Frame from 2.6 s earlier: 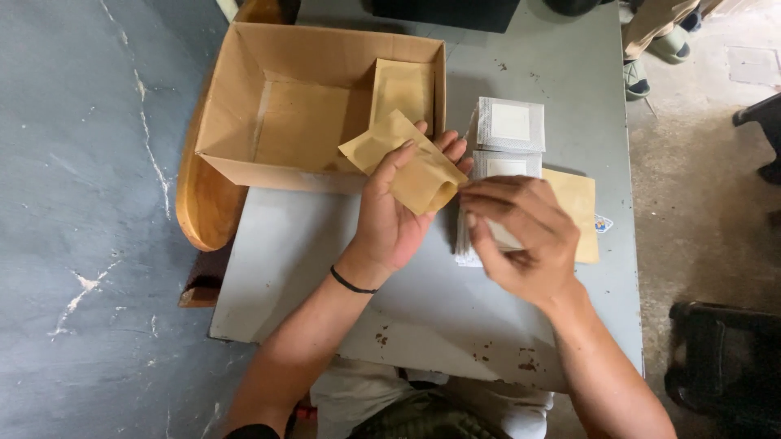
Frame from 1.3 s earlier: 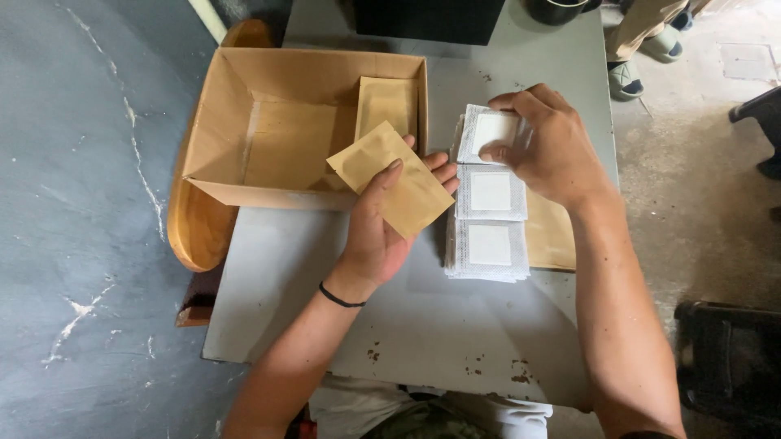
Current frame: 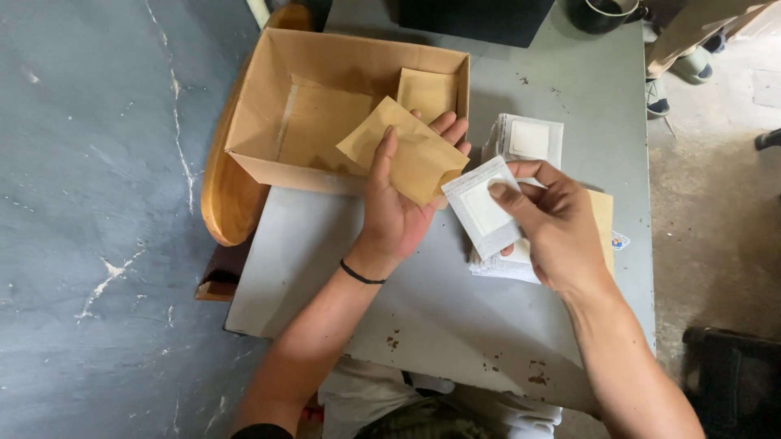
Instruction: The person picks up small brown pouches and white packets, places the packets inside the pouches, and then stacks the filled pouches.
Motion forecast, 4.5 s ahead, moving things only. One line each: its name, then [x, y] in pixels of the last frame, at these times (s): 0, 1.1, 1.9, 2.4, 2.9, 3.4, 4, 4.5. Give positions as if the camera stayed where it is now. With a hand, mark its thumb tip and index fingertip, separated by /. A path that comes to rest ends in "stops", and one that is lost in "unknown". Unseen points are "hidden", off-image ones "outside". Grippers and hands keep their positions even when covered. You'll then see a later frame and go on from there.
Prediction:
brown paper pouch: [403, 150] [430, 162] [435, 165] [436, 167] [438, 169] [438, 165] stops
white filter packet: [487, 207] [496, 236] [497, 240] [496, 242] [495, 241] [493, 239] [489, 228] [484, 225]
left hand: [391, 129]/[424, 111] [427, 140]/[457, 123] [435, 144]/[459, 132] [435, 143]/[478, 139] [437, 156]/[457, 132] [441, 153]/[464, 118] [447, 156]/[472, 116] [446, 158]/[472, 117]
right hand: [496, 187]/[492, 181] [500, 200]/[499, 216] [490, 201]/[492, 213] [489, 204]/[486, 212] [490, 201]/[490, 214] [487, 221]/[503, 189] [489, 213]/[504, 183] [492, 214]/[505, 178]

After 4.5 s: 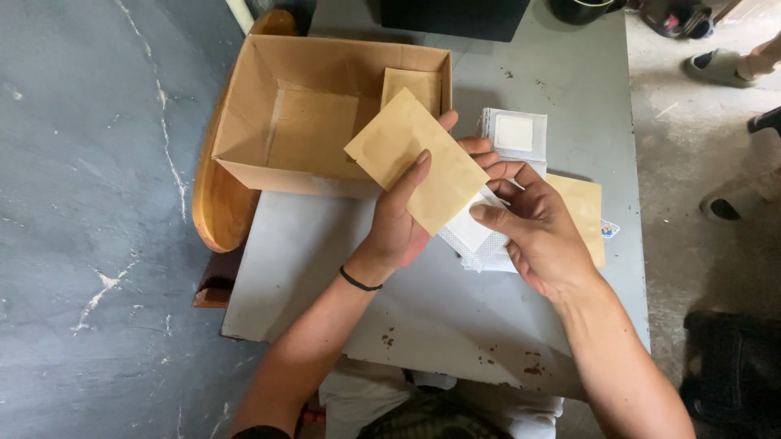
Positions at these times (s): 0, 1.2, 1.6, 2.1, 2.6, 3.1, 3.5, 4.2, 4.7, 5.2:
brown paper pouch: [417, 160] [413, 159] [403, 153] [417, 154] [417, 153] [418, 153] [428, 148] [470, 127] [486, 118] [411, 148]
white filter packet: [466, 219] [455, 214] [442, 205] [448, 198] [449, 193] [448, 190] [455, 184] [474, 205] [484, 201] [444, 209]
left hand: [424, 155]/[450, 114] [397, 141]/[459, 128] [383, 138]/[428, 105] [393, 139]/[436, 97] [389, 137]/[431, 95] [386, 136]/[435, 95] [401, 133]/[451, 114] [453, 164]/[438, 140] [461, 171]/[455, 179] [403, 141]/[452, 126]
right hand: [475, 208]/[486, 173] [468, 212]/[486, 192] [463, 222]/[480, 188] [470, 214]/[487, 190] [474, 212]/[490, 191] [471, 210]/[493, 190] [480, 205]/[502, 185] [498, 181]/[499, 190] [512, 174]/[509, 182] [456, 219]/[474, 185]

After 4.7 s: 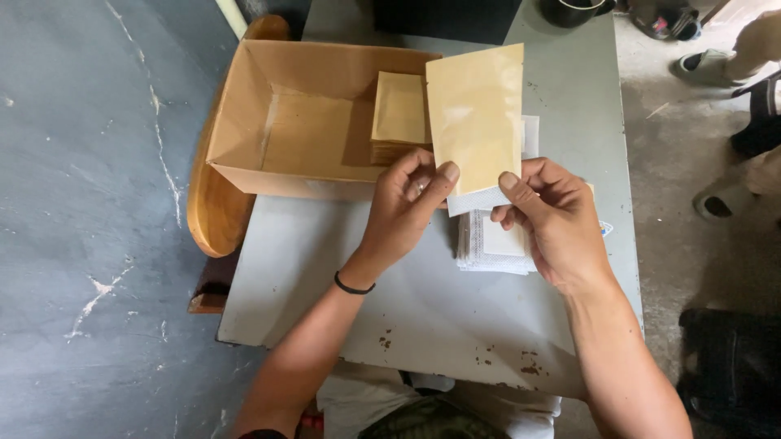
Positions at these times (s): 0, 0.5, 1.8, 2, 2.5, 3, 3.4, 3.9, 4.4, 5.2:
brown paper pouch: [477, 119] [403, 149] [410, 159] [407, 155] [409, 157] [411, 156] [413, 158] [410, 154] [472, 168] [500, 162]
white filter packet: [477, 201] [437, 209] [433, 214] [434, 212] [440, 208] hidden hidden hidden hidden hidden
left hand: [453, 171]/[448, 180] [395, 143]/[444, 127] [407, 147]/[450, 131] [407, 148]/[443, 125] [413, 155]/[442, 126] [421, 155]/[446, 125] [425, 158]/[451, 128] [414, 148]/[451, 123] [462, 168]/[457, 170] [475, 199]/[465, 201]
right hand: [504, 174]/[501, 182] [448, 220]/[466, 186] [445, 223]/[439, 208] [446, 223]/[438, 203] [448, 218]/[441, 201] [458, 208]/[451, 209] [472, 202]/[450, 203] [480, 206]/[463, 203] [470, 200]/[480, 186] [486, 175]/[489, 179]

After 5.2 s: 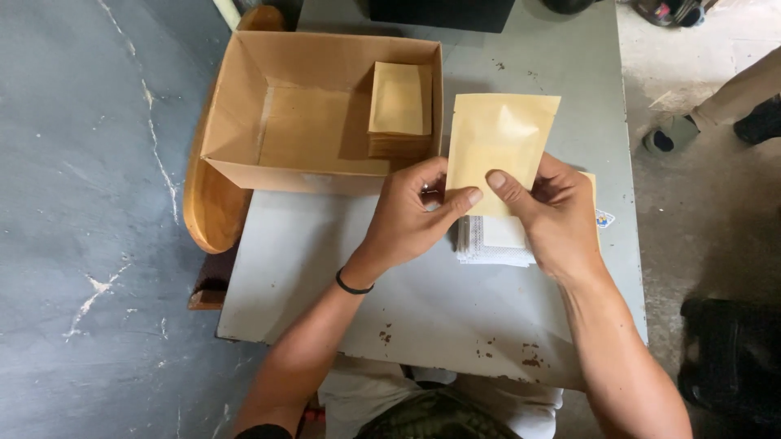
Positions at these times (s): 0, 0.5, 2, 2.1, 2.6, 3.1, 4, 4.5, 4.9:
brown paper pouch: [498, 154] [494, 133] [485, 123] [484, 122] [471, 122] [471, 130] [459, 133] [466, 137] [471, 139]
left hand: [473, 192]/[462, 194] [467, 184]/[457, 182] [461, 179]/[466, 190] [459, 181]/[465, 192] [471, 183]/[470, 187] [469, 182]/[469, 182] [469, 181]/[468, 174] [467, 188]/[458, 173] [466, 187]/[465, 171]
right hand: [483, 167]/[487, 172] [483, 185]/[487, 197] [497, 176]/[497, 192] [497, 178]/[497, 194] [481, 180]/[487, 197] [492, 176]/[496, 191] [485, 177]/[492, 191] [464, 194]/[475, 194] [473, 186]/[481, 196]

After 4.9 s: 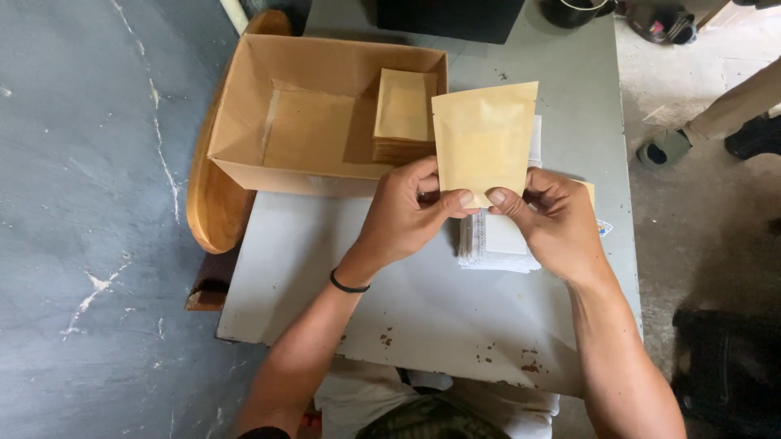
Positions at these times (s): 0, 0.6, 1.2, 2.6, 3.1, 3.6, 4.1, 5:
brown paper pouch: [483, 145] [540, 127] [513, 140] [494, 167] [469, 173] [459, 166] [458, 138] [424, 97]
left hand: [478, 191]/[476, 175] [496, 218]/[502, 157] [481, 195]/[476, 197] [482, 188]/[473, 190] [478, 191]/[475, 177] [467, 186]/[455, 161] [454, 175]/[442, 154] [407, 119]/[402, 123]
right hand: [483, 191]/[490, 201] [515, 175]/[512, 172] [528, 166]/[518, 185] [495, 196]/[502, 199] [495, 178]/[503, 193] [479, 179]/[488, 184] [449, 172]/[463, 167] [453, 120]/[458, 135]

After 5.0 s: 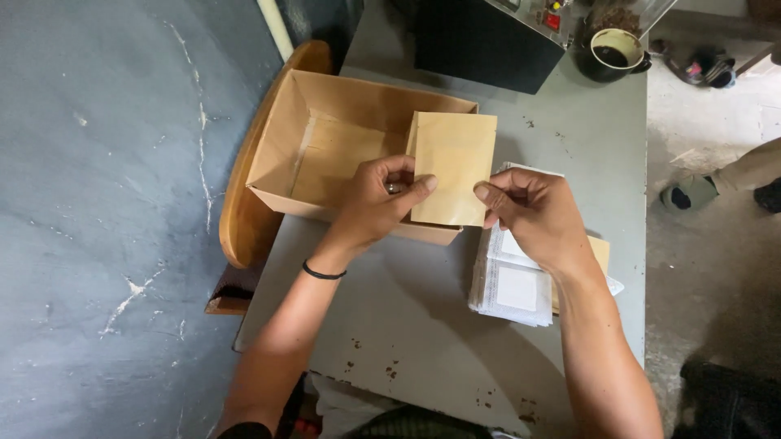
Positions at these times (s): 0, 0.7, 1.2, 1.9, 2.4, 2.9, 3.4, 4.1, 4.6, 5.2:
brown paper pouch: [453, 168] [432, 146] stops
brown paper pouch: [593, 259] [593, 259] [593, 259] [593, 259] [593, 259] [599, 288] [653, 308] [508, 268] [508, 251] [510, 251]
left hand: [434, 183]/[429, 185] [422, 148]/[405, 135] [427, 151]/[417, 136] [465, 144]/[468, 131] [515, 238]/[527, 232] [514, 245]/[523, 240] [509, 247]/[513, 244] [473, 213]/[448, 238] [504, 242]/[488, 235] [501, 242]/[493, 240]
right hand: [477, 188]/[480, 200] [543, 160]/[536, 163] [558, 153]/[555, 158] [594, 180]/[590, 211] [580, 250]/[572, 229] [581, 256]/[581, 234] [652, 227]/[649, 224] [498, 277]/[493, 246] [503, 248]/[496, 228] [502, 259]/[497, 233]

